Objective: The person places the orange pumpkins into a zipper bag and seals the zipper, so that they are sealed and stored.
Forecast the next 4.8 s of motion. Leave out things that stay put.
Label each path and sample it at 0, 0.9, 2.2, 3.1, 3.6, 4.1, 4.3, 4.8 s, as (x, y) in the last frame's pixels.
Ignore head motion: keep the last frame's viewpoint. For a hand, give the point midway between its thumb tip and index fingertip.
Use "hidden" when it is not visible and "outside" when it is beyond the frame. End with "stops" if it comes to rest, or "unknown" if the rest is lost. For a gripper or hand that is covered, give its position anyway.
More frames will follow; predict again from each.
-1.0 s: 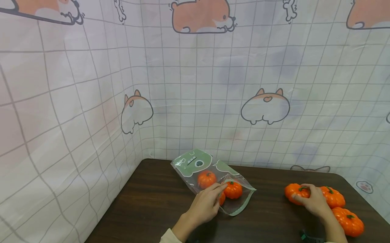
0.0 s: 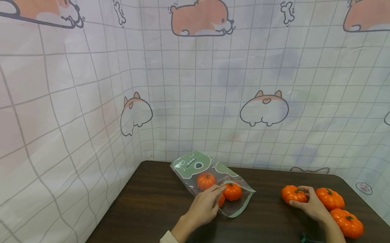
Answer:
orange pumpkin: (294, 195) (294, 195) (286, 190) (273, 184) (263, 185) (252, 197) (249, 200) (245, 204)
right hand: (290, 189) (289, 190) (283, 185) (270, 180) (261, 182) (251, 193) (248, 196) (242, 199)

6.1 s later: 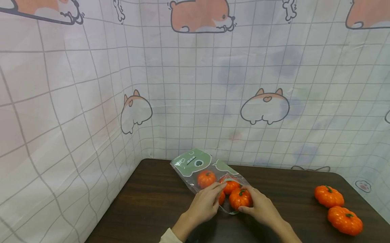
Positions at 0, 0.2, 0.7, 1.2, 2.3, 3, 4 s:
orange pumpkin: (241, 199) (240, 198) (239, 199) (239, 198) (235, 193) stops
right hand: (237, 196) (237, 196) (238, 197) (238, 195) (238, 197) (244, 194) (299, 187)

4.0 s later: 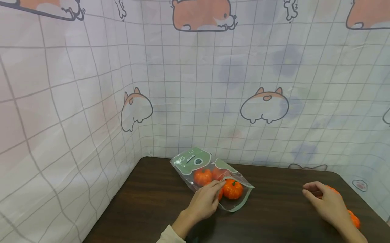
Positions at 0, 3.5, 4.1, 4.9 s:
orange pumpkin: (353, 219) (338, 216) (305, 194) (269, 182)
right hand: (297, 185) (332, 211) (303, 189) (268, 178)

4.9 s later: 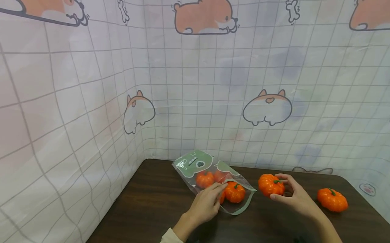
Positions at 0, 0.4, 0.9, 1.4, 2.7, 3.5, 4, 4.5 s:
orange pumpkin: (271, 186) (265, 189) (258, 194) (251, 200) (237, 208) (234, 206) (232, 203) (229, 204)
right hand: (270, 181) (264, 185) (257, 189) (249, 195) (236, 203) (232, 200) stops

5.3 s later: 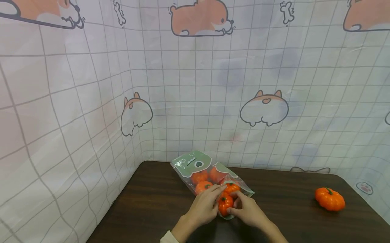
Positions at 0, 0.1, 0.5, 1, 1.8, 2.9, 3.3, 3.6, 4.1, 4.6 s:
orange pumpkin: (330, 199) (330, 199) (330, 199) (330, 199) (330, 199) (329, 199) (328, 199) (327, 199) (322, 200) (318, 200)
right hand: (226, 200) (226, 200) (231, 199) (257, 184) (309, 178) (331, 192) unknown

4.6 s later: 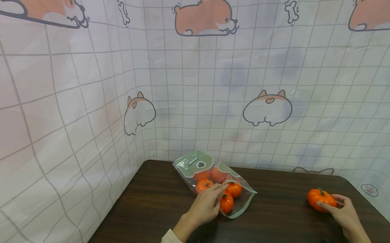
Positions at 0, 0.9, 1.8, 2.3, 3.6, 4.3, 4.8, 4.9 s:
orange pumpkin: (322, 200) (312, 190) (286, 185) (274, 187) (247, 203) (245, 200) (242, 199) (241, 198)
right hand: (320, 195) (310, 183) (284, 179) (272, 182) (246, 197) stops

